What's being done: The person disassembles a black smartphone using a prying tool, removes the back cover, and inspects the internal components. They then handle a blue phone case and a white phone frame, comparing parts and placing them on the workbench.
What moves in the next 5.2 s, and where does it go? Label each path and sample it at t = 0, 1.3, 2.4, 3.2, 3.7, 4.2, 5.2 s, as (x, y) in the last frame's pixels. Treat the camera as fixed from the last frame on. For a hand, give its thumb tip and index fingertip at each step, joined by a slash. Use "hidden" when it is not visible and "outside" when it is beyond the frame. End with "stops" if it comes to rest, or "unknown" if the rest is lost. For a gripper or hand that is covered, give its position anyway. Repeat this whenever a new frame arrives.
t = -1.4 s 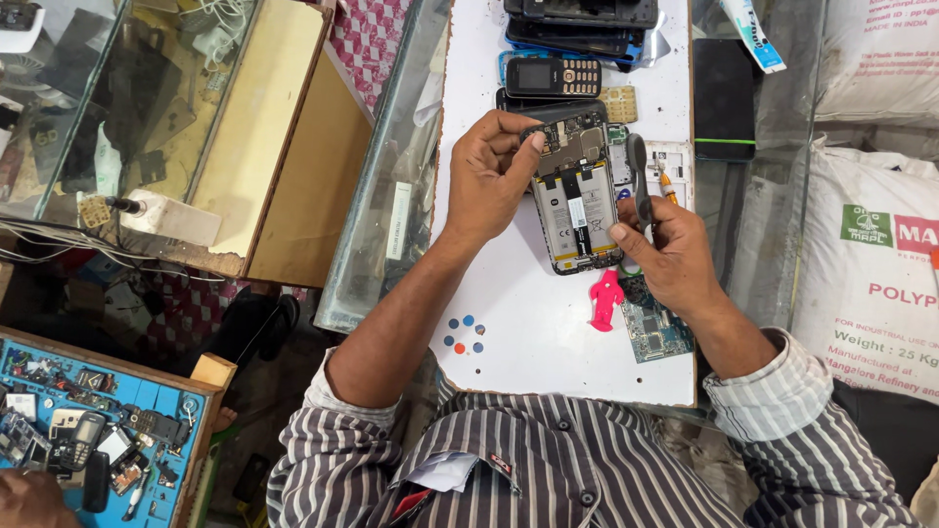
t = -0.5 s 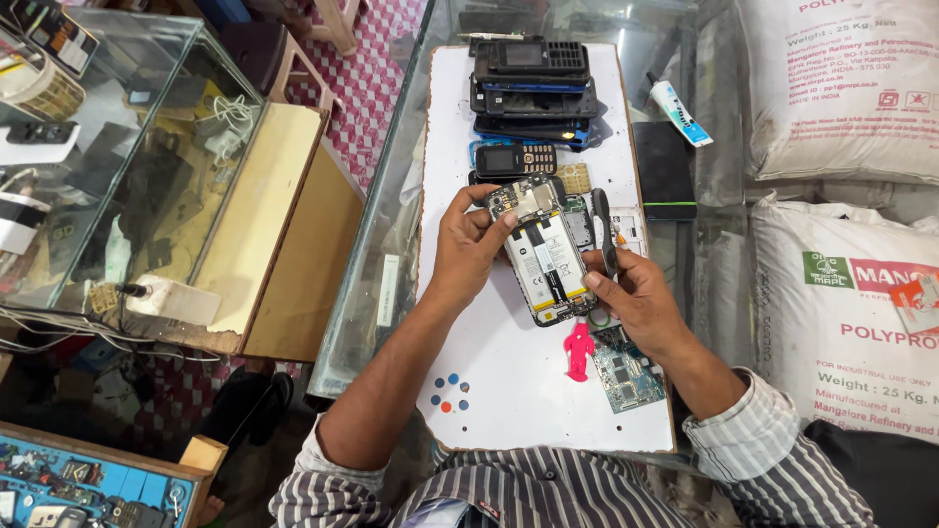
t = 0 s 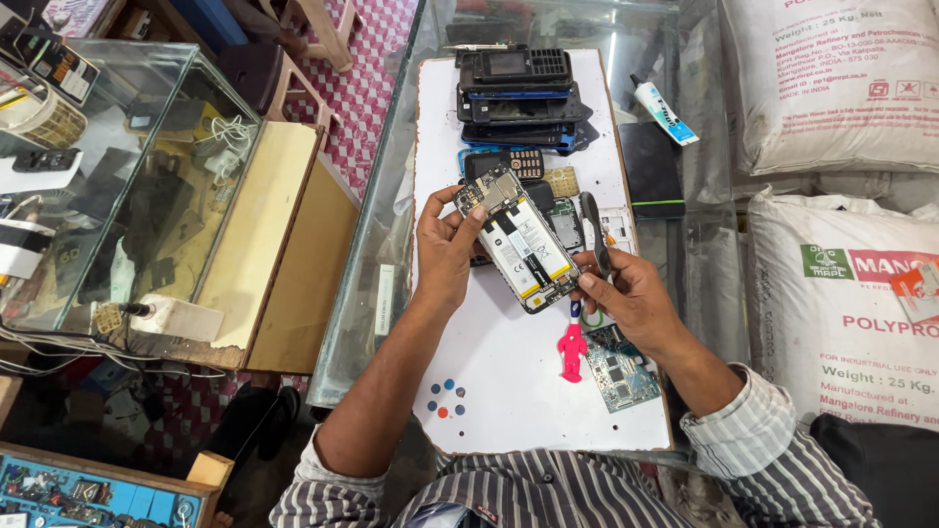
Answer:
black smartphone: (518, 239) (521, 238) (519, 238) (548, 303) (547, 305) (550, 294) (538, 298)
gray toothbrush: (599, 249) (592, 254) (534, 350) (610, 329) (605, 325) (632, 308) (678, 272)
left hand: (480, 208)/(469, 191) (487, 210)/(476, 188) (472, 221)/(528, 197) (553, 280)/(581, 259) (554, 281)/(579, 265) (540, 263)/(577, 256) (515, 241)/(575, 266)
right hand: (585, 277)/(572, 262) (576, 284)/(569, 271) (514, 326)/(524, 287) (592, 269)/(601, 258) (592, 266)/(601, 257) (601, 262)/(609, 246) (612, 269)/(595, 248)

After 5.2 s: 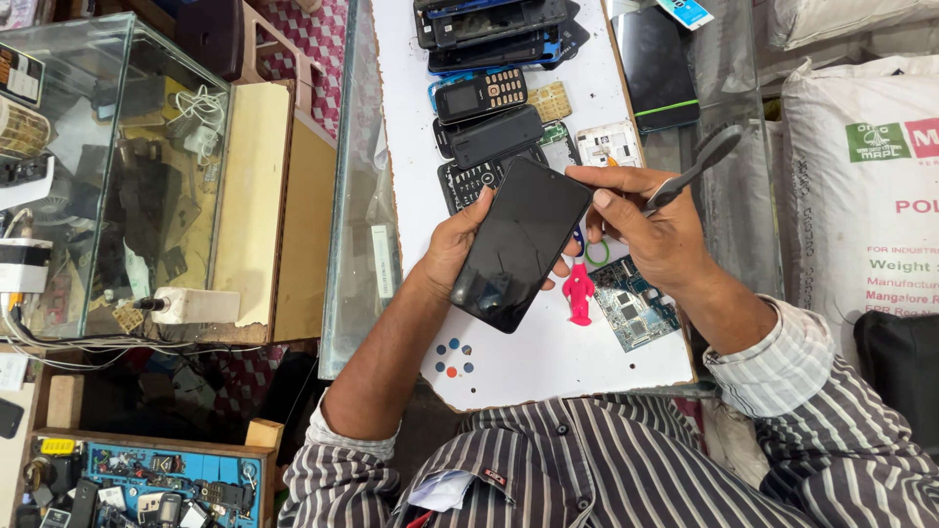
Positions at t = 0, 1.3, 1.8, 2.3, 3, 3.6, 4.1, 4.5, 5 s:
black smartphone: (519, 243) (530, 248) (534, 262) (534, 263) (552, 276) (518, 228) (520, 241) (522, 244) (513, 243)
gray toothbrush: (675, 186) (619, 172) (595, 166) (595, 160) (645, 129) (651, 138) (556, 246) (564, 249) (557, 260)
left hand: (482, 184)/(558, 199) (508, 194)/(565, 195) (526, 212)/(570, 209) (536, 216)/(570, 211) (553, 230)/(587, 232) (481, 174)/(556, 183) (510, 185)/(560, 198) (511, 191)/(558, 202) (510, 185)/(557, 212)
right hand: (597, 197)/(575, 176) (593, 186)/(593, 151) (571, 204)/(570, 187) (566, 207)/(567, 195) (601, 164)/(593, 162) (597, 170)/(594, 162) (553, 205)/(549, 173) (563, 207)/(554, 176) (553, 218)/(539, 187)

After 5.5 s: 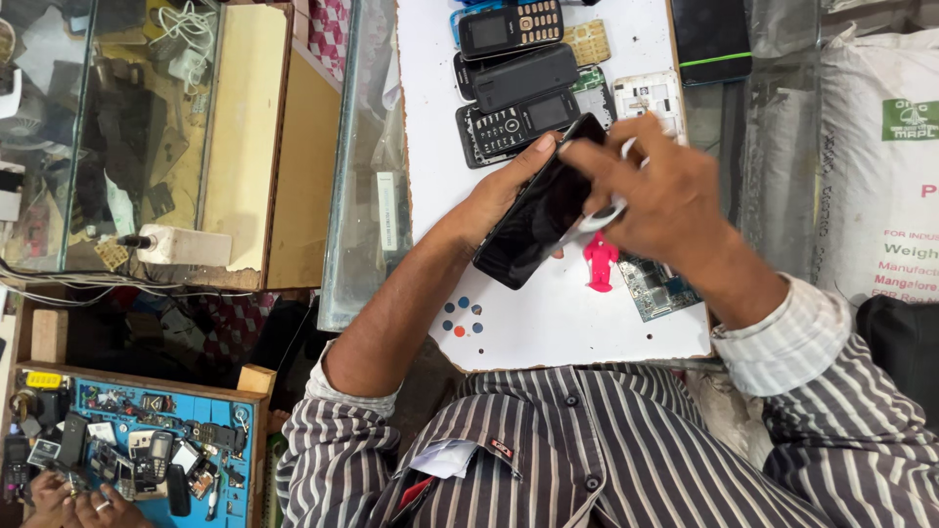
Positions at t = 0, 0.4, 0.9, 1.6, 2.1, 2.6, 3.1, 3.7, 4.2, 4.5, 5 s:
black smartphone: (540, 202) (539, 203) (537, 186) (540, 184) (537, 175) (528, 168) (525, 157) (541, 158) (547, 137) (539, 132) (487, 103)
gray toothbrush: (587, 224) (585, 218) (599, 216) (634, 122) (583, 181) (538, 239) (535, 240) (616, 117) (615, 108) (601, 123) (578, 167)
left hand: (543, 136)/(587, 174) (538, 138)/(583, 167) (522, 117)/(589, 150) (524, 123)/(587, 134) (511, 115)/(565, 110) (495, 109)/(563, 109) (487, 102)/(566, 105) (527, 124)/(564, 81) (512, 91)/(541, 66) (497, 83)/(527, 65) (433, 67)/(458, 49)
right hand: (567, 207)/(565, 156) (570, 209)/(561, 150) (591, 186)/(585, 111) (637, 144)/(642, 96) (598, 196)/(572, 141) (572, 252)/(524, 214) (574, 259)/(514, 229) (633, 140)/(612, 88) (622, 133)/(613, 86) (616, 144)/(598, 97) (589, 193)/(564, 150)

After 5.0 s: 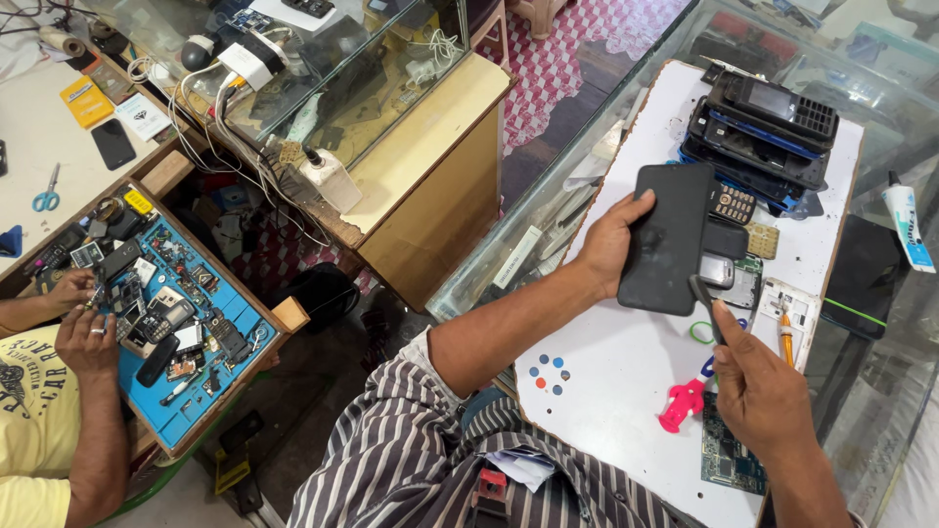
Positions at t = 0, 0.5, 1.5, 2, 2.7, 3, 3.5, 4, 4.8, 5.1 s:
black smartphone: (666, 239) (650, 220) (710, 285) (711, 271) (706, 256) (709, 267) (709, 270) (701, 274) (709, 276) (715, 283)
gray toothbrush: (717, 326) (716, 334) (790, 313) (797, 289) (769, 292) (775, 299) (780, 297) (782, 295) (788, 298) (798, 298)
left hand: (649, 192)/(671, 194) (633, 182)/(655, 183) (701, 242)/(721, 232) (722, 221)/(731, 219) (722, 207)/(729, 210) (730, 210)/(735, 219) (728, 208)/(733, 217) (747, 228)/(741, 223) (757, 234)/(747, 235) (761, 239)/(757, 235)
right hand: (711, 350)/(719, 307) (714, 354)/(723, 312) (725, 326)/(739, 317) (735, 309)/(749, 302) (725, 298)/(733, 300) (726, 308)/(733, 308) (725, 309)/(735, 309) (718, 311)/(730, 310) (725, 314)/(737, 311) (736, 311)/(750, 308)

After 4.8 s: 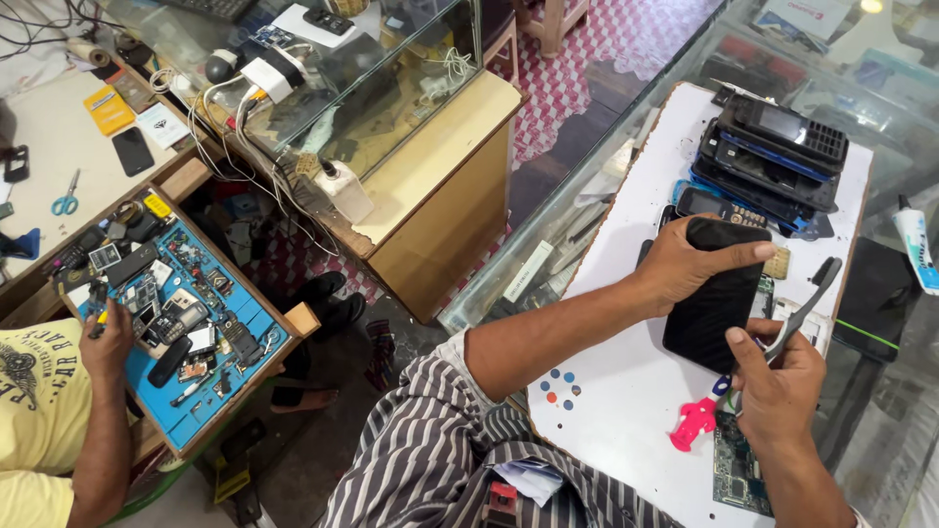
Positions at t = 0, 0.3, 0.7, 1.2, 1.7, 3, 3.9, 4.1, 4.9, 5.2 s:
black smartphone: (716, 296) (723, 303) (731, 327) (762, 327) (762, 332) (759, 363) (757, 363) (759, 364) stops
gray toothbrush: (795, 320) (805, 320) (807, 315) (853, 311) (848, 308) (888, 339) (878, 328) (884, 334) (888, 350) (876, 353)
left hand: (764, 255)/(754, 257) (767, 261)/(763, 256) (763, 257)/(762, 280) (771, 271)/(778, 246) (762, 274)/(786, 247) (730, 328)/(789, 282) (735, 310)/(776, 281) (735, 315)/(781, 284) (745, 326)/(782, 294) (743, 320)/(773, 292)
right hand: (733, 334)/(744, 332) (743, 331)/(757, 328) (750, 324)/(757, 321) (792, 320)/(790, 307) (797, 319)/(788, 307) (817, 334)/(798, 319) (812, 329)/(785, 314) (813, 333)/(789, 315) (809, 344)/(791, 328) (798, 345)/(779, 329)

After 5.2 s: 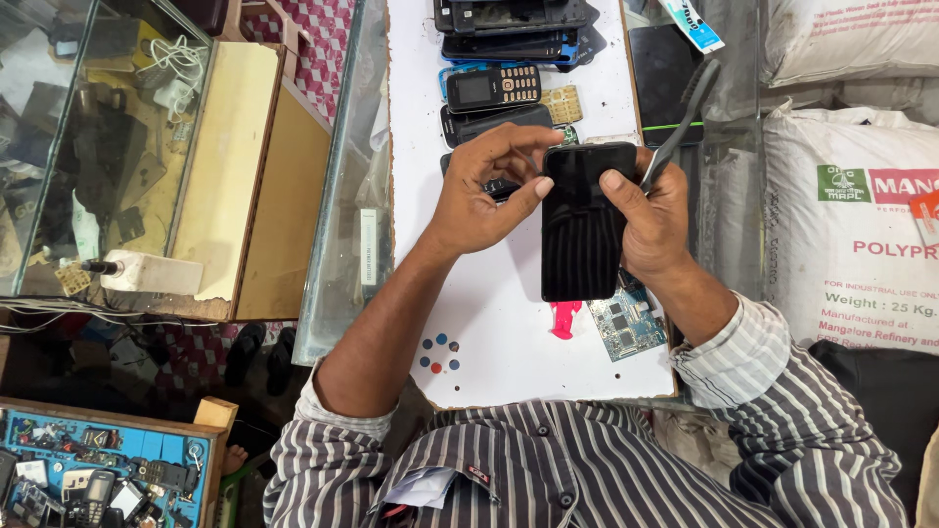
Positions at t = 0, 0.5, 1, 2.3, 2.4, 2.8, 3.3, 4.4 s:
black smartphone: (587, 221) (573, 214) (596, 197) (587, 188) (585, 189) (583, 190) (587, 203) (554, 255)
gray toothbrush: (673, 141) (642, 140) (669, 128) (684, 141) (684, 139) (685, 138) (690, 135) (668, 137)
left hand: (547, 183)/(555, 139) (530, 139)/(541, 138) (534, 137)/(545, 118) (567, 188)/(583, 171) (566, 188)/(581, 171) (565, 192)/(574, 179) (578, 205)/(561, 201) (586, 222)/(591, 226)
right hand: (608, 175)/(589, 165) (594, 158)/(575, 157) (625, 141)/(602, 139) (648, 151)/(627, 156) (647, 151)/(626, 155) (639, 156)/(620, 160) (631, 158)/(617, 160) (609, 197)/(603, 192)

